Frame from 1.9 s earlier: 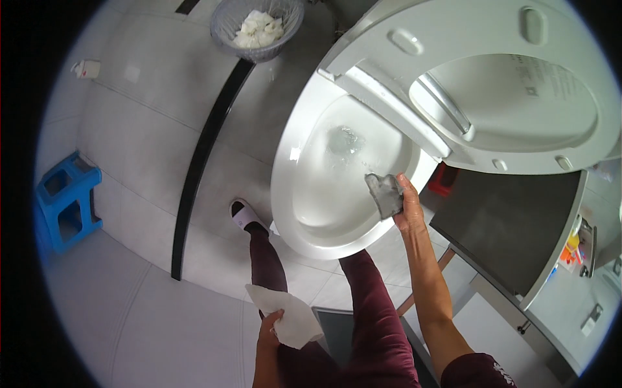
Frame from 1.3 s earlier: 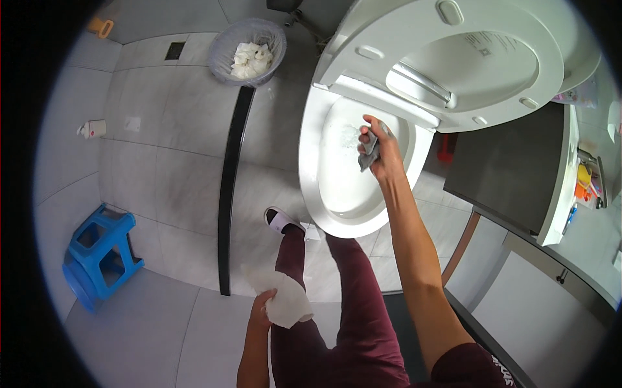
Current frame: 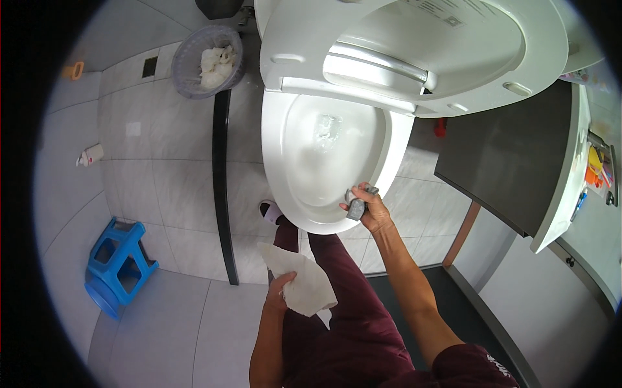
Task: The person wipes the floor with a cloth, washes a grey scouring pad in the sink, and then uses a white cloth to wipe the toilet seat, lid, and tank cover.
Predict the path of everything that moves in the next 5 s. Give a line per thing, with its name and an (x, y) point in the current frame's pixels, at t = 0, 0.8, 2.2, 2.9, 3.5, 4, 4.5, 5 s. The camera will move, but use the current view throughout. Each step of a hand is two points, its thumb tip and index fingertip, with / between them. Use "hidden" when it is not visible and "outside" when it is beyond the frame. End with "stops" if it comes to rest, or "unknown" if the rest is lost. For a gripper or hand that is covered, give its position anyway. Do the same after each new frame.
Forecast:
grey scouring pad: (358, 204) (356, 194) (363, 168) (467, 213) (600, 129) (585, 104) (589, 110) (589, 110)
white cloth: (304, 282) (310, 284) (316, 275) (305, 260) (298, 263) (300, 265) (303, 269) (287, 278)
left hand: (291, 274)/(300, 267) (300, 275)/(307, 267) (300, 269)/(307, 260) (299, 258)/(307, 245) (293, 272)/(288, 251) (289, 263)/(294, 256) (291, 267)/(294, 259) (278, 273)/(284, 264)
right hand: (353, 190)/(356, 185) (356, 168)/(359, 185) (351, 174)/(349, 157) (477, 220)/(470, 205) (616, 137)/(612, 137) (590, 101)/(590, 101) (573, 98)/(565, 92) (487, 176)/(464, 167)

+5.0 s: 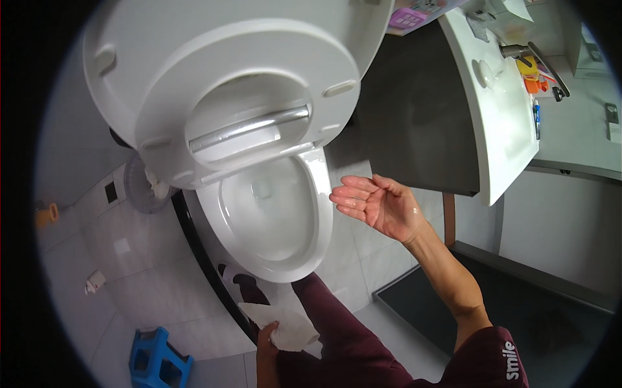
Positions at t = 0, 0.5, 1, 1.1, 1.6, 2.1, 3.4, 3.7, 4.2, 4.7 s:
white cloth: (286, 326) (290, 341) (302, 345) (303, 346) (299, 342) (279, 323) (261, 269) (323, 263) (325, 159) (324, 189)
left hand: (276, 324)/(279, 315) (279, 339)/(285, 332) (296, 342)/(300, 334) (297, 343)/(302, 333) (291, 340)/(295, 331) (269, 322)/(268, 312) (244, 316)/(253, 310) (247, 317)/(255, 312) (262, 317)/(266, 313) (264, 315)/(268, 311)
right hand: (376, 174)/(345, 181) (288, 216)/(287, 210) (271, 187)/(267, 184) (274, 191)/(268, 189) (271, 217)/(261, 206) (268, 283)/(260, 261) (270, 285)/(261, 279) (334, 267)/(319, 266) (338, 179)/(330, 159) (322, 210)/(325, 193)

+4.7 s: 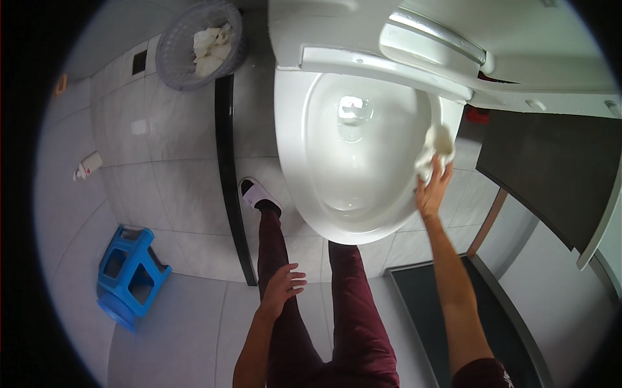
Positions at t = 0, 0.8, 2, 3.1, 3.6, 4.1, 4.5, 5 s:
white cloth: (435, 151) (280, 118) (468, 144) (281, 134) (371, 240) (425, 169) (435, 142) (274, 225)
left hand: (291, 274)/(295, 267) (254, 275)/(263, 270) (273, 275)/(278, 269) (256, 273)/(262, 267) (255, 273)/(259, 266) (274, 260)/(275, 256) (279, 253)/(275, 251) (253, 249)/(252, 245)
right hand: (420, 174)/(433, 157) (280, 153)/(270, 120) (478, 149)/(482, 136) (280, 179)/(277, 140) (359, 251)/(353, 248) (408, 186)/(425, 169) (441, 152)/(424, 139) (317, 216)/(303, 198)

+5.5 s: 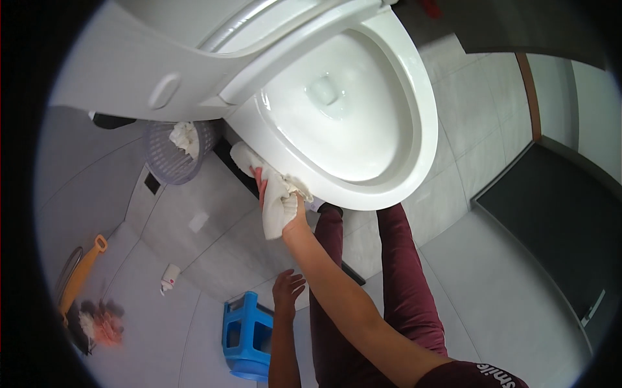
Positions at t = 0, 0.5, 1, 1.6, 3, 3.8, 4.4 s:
white cloth: (273, 190) (384, 178) hidden hidden (292, 129) (244, 118) (218, 49)
white toilet seat: (228, 29) (228, 29) outside outside outside outside outside
left hand: (287, 275)/(292, 271) (198, 235)/(199, 218) unknown
right hand: (292, 177)/(267, 173) (401, 172)/(372, 174) unknown

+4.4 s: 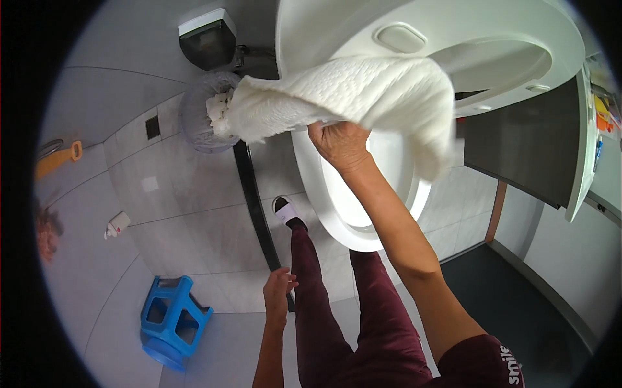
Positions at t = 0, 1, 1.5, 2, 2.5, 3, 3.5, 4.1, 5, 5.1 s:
white cloth: (355, 97) (420, 134) (307, 139) (376, 132) (366, 172) (308, 197) (341, 237) (261, 251) (397, 104) (363, 178)
white toilet seat: (466, 63) (466, 63) (466, 63) (466, 63) (466, 63) (466, 63) (466, 63) (466, 63) (439, 99) (423, 159)
left hand: (279, 272)/(285, 269) (291, 269)/(298, 267) (289, 273)/(297, 273) (288, 269)/(297, 268) (283, 270)/(292, 269) (284, 267)/(293, 266) (292, 262)/(302, 257) (209, 243)/(246, 198) (380, 132)/(353, 76) (370, 182)/(343, 146)
right hand: (302, 122)/(316, 87) (422, 137)/(419, 125) (331, 119)/(328, 114) (349, 114)/(363, 101) (375, 171)/(368, 151) (316, 212)/(304, 198) (351, 263)/(348, 244) (579, 83)/(579, 56) (557, 126)/(548, 115) (545, 182)/(539, 166)

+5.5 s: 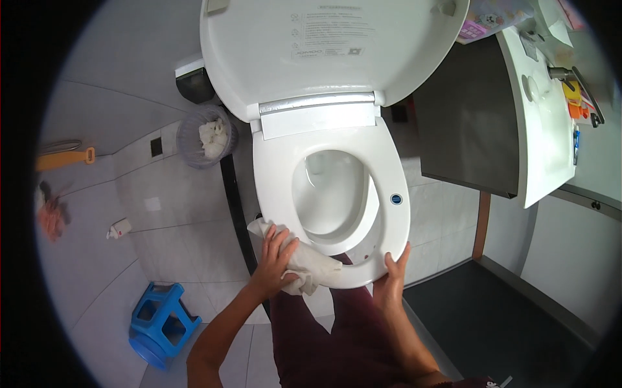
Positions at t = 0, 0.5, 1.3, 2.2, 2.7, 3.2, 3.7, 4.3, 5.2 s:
white cloth: (299, 260) (308, 241) (291, 241) (367, 111) (363, 229) (275, 222) (353, 121) (359, 234) (301, 114)
white toilet seat: (334, 206) (326, 194) stops
left hand: (301, 277)/(295, 240) (308, 242)/(302, 232) (273, 246)/(290, 235) (292, 294)/(272, 287) (286, 287)/(265, 280) stops
right hand: (388, 255)/(403, 242) (354, 249)/(375, 236) (299, 251)/(293, 225) (362, 136)/(355, 115) (352, 246)/(352, 228) (287, 248)/(278, 239) (340, 152)/(332, 132) (346, 252)/(354, 235) (281, 139)/(282, 120)

